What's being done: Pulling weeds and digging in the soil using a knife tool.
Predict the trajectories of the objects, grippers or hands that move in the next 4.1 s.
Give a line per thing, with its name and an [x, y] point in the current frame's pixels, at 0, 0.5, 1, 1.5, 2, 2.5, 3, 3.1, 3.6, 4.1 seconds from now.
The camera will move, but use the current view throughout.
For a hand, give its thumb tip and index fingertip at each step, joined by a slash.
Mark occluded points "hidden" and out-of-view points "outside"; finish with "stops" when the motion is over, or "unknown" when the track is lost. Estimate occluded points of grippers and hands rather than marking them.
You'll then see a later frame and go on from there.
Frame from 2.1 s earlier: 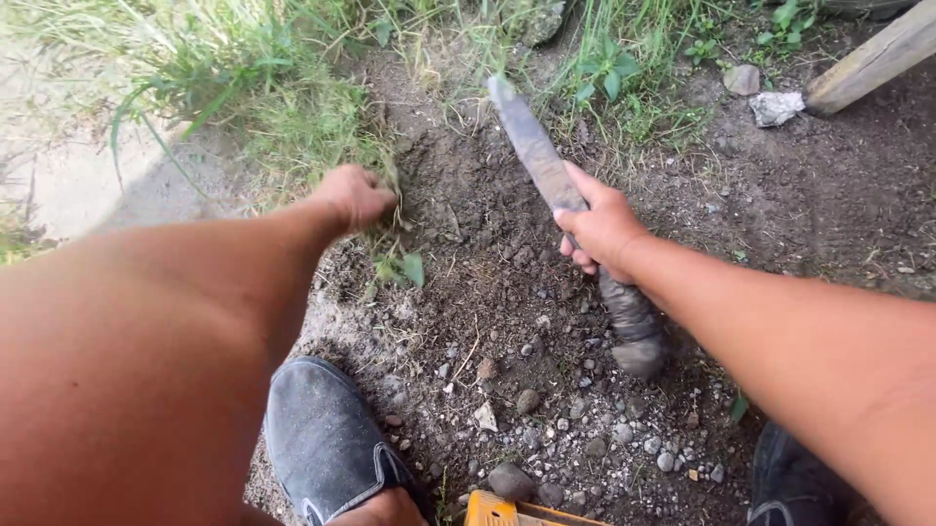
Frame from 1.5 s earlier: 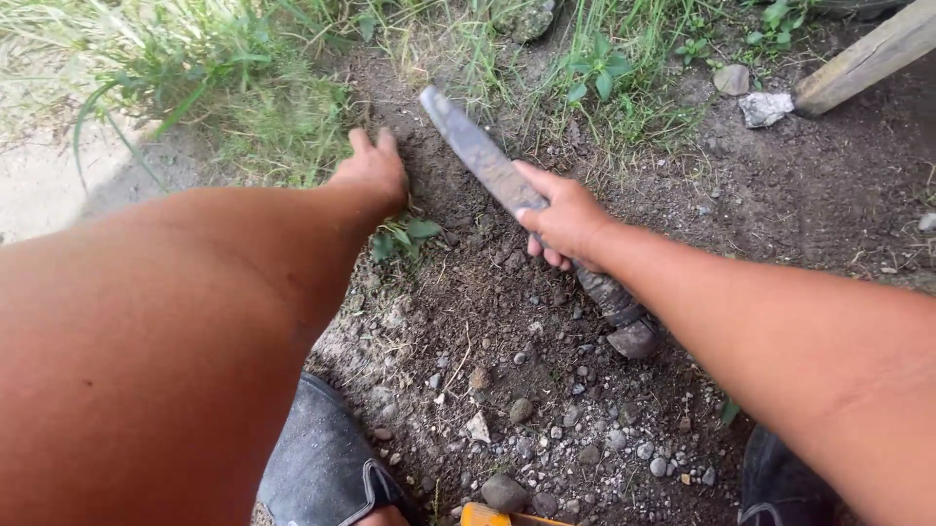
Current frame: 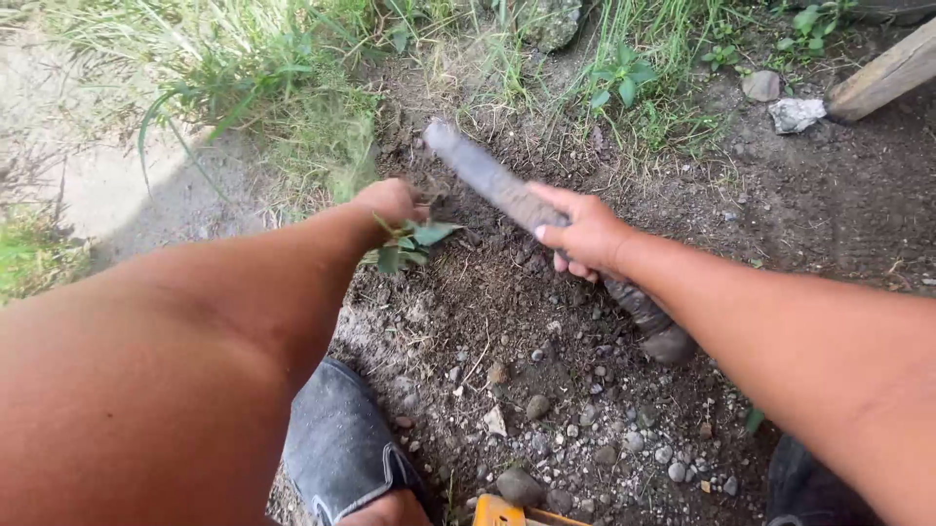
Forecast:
large knife with wrapped handle: [553, 234] [589, 249] [623, 301] [658, 298] [587, 292] [530, 289] [494, 290] [495, 272] [485, 306] [490, 273]
bunch of leafy weeds and grass: [401, 241] [432, 265] [425, 270] [473, 234] [430, 313] [368, 316] [302, 369] [302, 377] [322, 329] [332, 315]
left hand: [425, 208]/[420, 200] [449, 264]/[434, 251] [455, 268]/[444, 253] [478, 226]/[469, 209] [434, 280]/[431, 249] [360, 269]/[369, 218] [283, 311]/[295, 292] [286, 310]/[295, 287] [306, 269]/[305, 263] [317, 274]/[317, 274]
right hand: [541, 238]/[528, 186] [576, 251]/[570, 193] [608, 307]/[584, 247] [634, 304]/[613, 227] [566, 294]/[551, 229] [510, 295]/[495, 233] [478, 301]/[453, 241] [473, 296]/[459, 230] [469, 313]/[443, 253] [473, 294]/[455, 233]

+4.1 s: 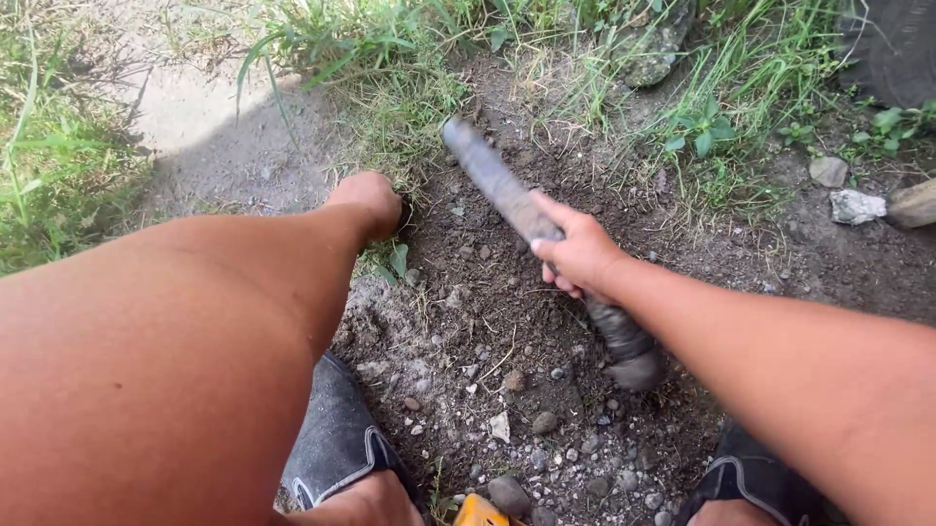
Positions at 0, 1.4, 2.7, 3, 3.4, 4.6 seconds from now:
large knife with wrapped handle: [550, 245] [529, 288] [565, 242] [562, 233] [564, 222] [604, 257]
bunch of leafy weeds and grass: [389, 251] [374, 243] [452, 210] [452, 170] [440, 153] [442, 220]
left hand: [387, 211]/[384, 212] [368, 224]/[361, 226] [476, 167]/[483, 145] [465, 136]/[474, 116] [438, 131]/[437, 126] [454, 188]/[440, 178]
right hand: [531, 259]/[526, 203] [517, 292]/[495, 236] [547, 235]/[549, 181] [547, 227]/[550, 177] [553, 218]/[558, 168] [589, 249]/[593, 198]

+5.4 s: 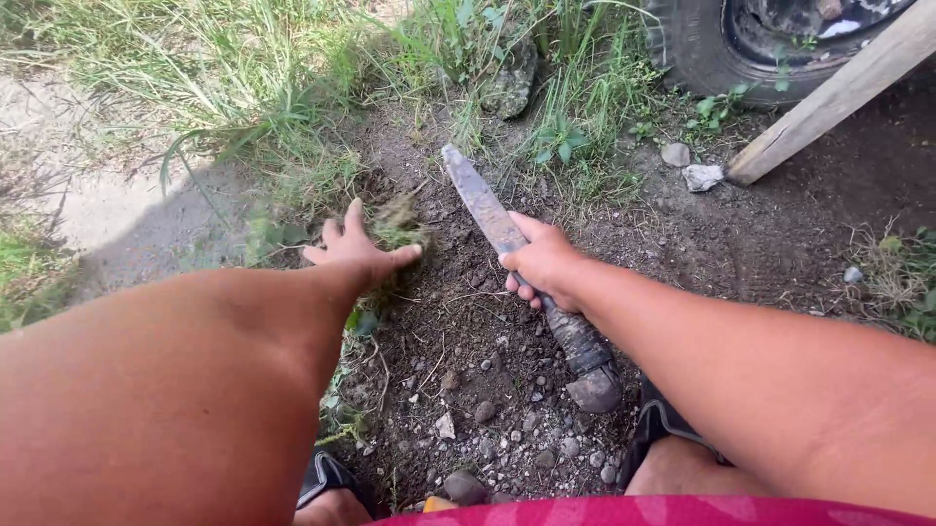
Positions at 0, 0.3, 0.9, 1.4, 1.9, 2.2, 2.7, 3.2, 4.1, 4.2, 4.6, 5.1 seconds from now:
large knife with wrapped handle: [524, 266] [521, 265] [643, 193] [589, 265] [561, 287] [573, 297] [589, 316] [632, 302] [776, 207] [809, 198] [757, 235] [537, 256]
bunch of leafy weeds and grass: [374, 278] [397, 291] [574, 288] [555, 271] [555, 244] [556, 246] [553, 278] [580, 314] [855, 208] outside [909, 273] [909, 273]
left hand: [416, 250]/[350, 202] [406, 273]/[388, 234] [613, 216]/[614, 194] [529, 207]/[522, 203] [531, 239]/[524, 239] [523, 250]/[526, 230] [514, 274]/[537, 264] [595, 286]/[592, 295] [719, 237]/[717, 232] [754, 223]/[755, 219] [698, 226]/[692, 205] [451, 202]/[456, 203]
right hand: [505, 262]/[509, 211] [504, 264]/[506, 215] [626, 187]/[652, 144] [583, 253]/[580, 233] [571, 266]/[559, 268] [595, 275]/[572, 279] [600, 294]/[593, 295] [647, 286]/[629, 282] [782, 195]/[768, 192] [819, 182]/[804, 177] [771, 215]/[759, 210] [528, 251]/[528, 207]

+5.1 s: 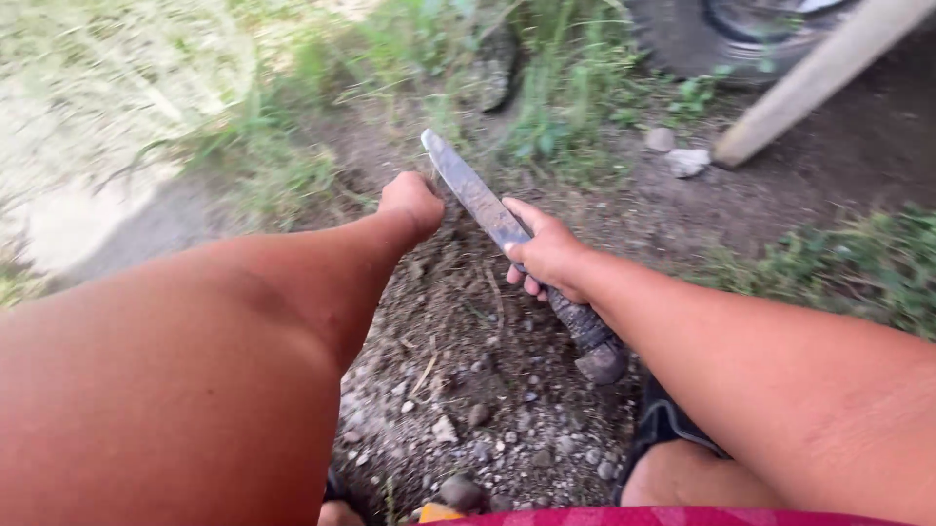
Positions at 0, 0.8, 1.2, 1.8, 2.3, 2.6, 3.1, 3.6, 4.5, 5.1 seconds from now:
large knife with wrapped handle: [522, 251] [456, 219] [454, 234] [465, 204] [449, 224] [459, 214] [444, 209] [437, 208] [435, 255] [438, 220]
clump of grass with soil: hidden [244, 149] [244, 149] [238, 133] [225, 181] [214, 181] [252, 183] [253, 185] [211, 208] [255, 203]
left hand: [433, 203]/[439, 202] [390, 173]/[393, 165] [336, 180]/[319, 151] [324, 183]/[320, 178] [285, 167]/[288, 184] [266, 181]/[254, 195] [298, 191]/[284, 167] [289, 184]/[293, 177] [280, 203]/[270, 176] [296, 211]/[292, 213]
right hand: [512, 248]/[510, 202] [448, 224]/[451, 180] [442, 231]/[434, 191] [450, 224]/[446, 178] [444, 228]/[440, 184] [450, 229]/[440, 186] [435, 218]/[428, 176] [433, 217]/[420, 176] [427, 257]/[411, 231] [426, 225]/[431, 228]

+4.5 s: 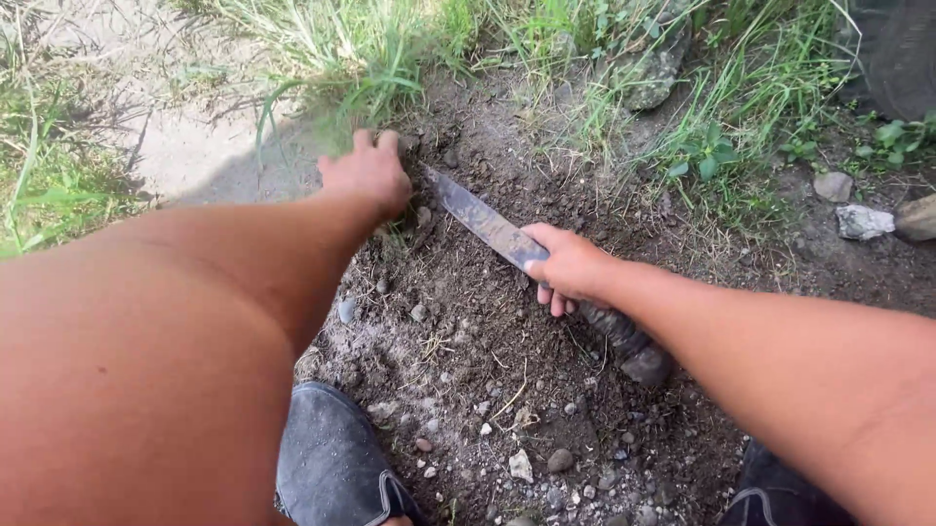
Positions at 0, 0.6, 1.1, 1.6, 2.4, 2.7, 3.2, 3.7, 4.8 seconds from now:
large knife with wrapped handle: [538, 266] [549, 229] [535, 268] [552, 254] [549, 254] [532, 274] [535, 267] [542, 230] [519, 271]
clump of grass with soil: [383, 205] [399, 189] [402, 184] [378, 191] [411, 183] [398, 186] [399, 185] [392, 179] [335, 194]
left hand: [391, 173]/[385, 141] [397, 181]/[390, 180] [404, 174]/[395, 178] [363, 174]/[354, 180] [416, 173]/[408, 174] [396, 151]/[385, 166] [392, 148]/[384, 163] [381, 156]/[380, 160] [290, 141]/[311, 154]
right hand: [531, 267]/[516, 233] [536, 231]/[538, 234] [526, 247]/[522, 196] [541, 252]/[530, 203] [537, 253]/[528, 204] [527, 258]/[523, 204] [522, 262]/[510, 210] [530, 242]/[526, 191] [506, 272]/[487, 222]

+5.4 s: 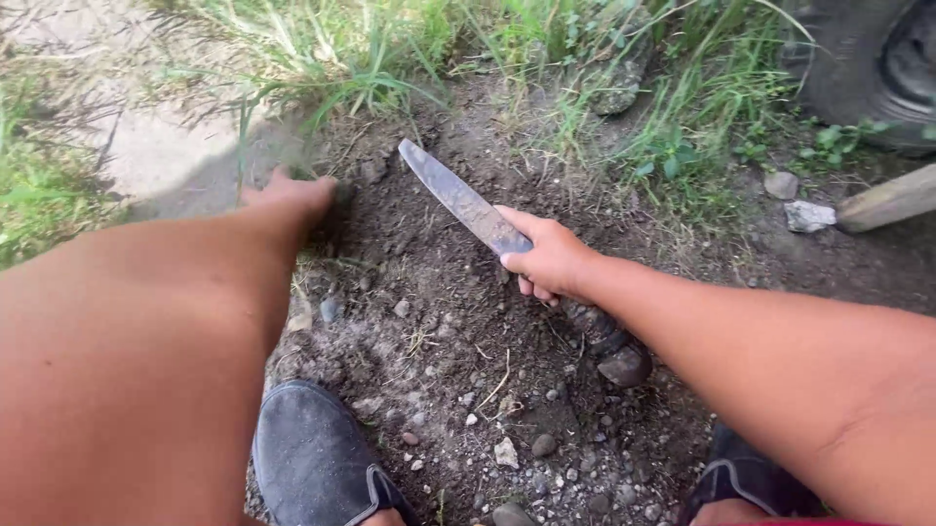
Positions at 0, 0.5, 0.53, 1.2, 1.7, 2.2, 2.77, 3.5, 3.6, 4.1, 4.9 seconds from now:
large knife with wrapped handle: [516, 251] [519, 241] [517, 242] [460, 298] [414, 331] [423, 321] [428, 344] [424, 346] [427, 326] [430, 330] [396, 342]
clump of grass with soil: [316, 197] [387, 211] [373, 205] [373, 332] [220, 360] [249, 371] [259, 381] [232, 387] [236, 392] [235, 396] [213, 371]
left hand: [336, 186]/[276, 165] [391, 211]/[397, 177] [369, 208]/[372, 163] [353, 272]/[350, 256] [156, 344]/[141, 334] [230, 328]/[216, 294] [275, 348]/[258, 309] [215, 335]/[203, 327] [231, 335]/[214, 327] [237, 346]/[226, 331] [180, 302]/[166, 297]
right hand: [508, 265]/[495, 209] [509, 261]/[500, 217] [508, 262]/[498, 219] [460, 310]/[436, 268] [414, 341]/[375, 292] [417, 338]/[390, 283] [429, 356]/[390, 317] [425, 355]/[386, 311] [423, 343]/[391, 294] [423, 341]/[390, 295] [393, 346]/[353, 296]

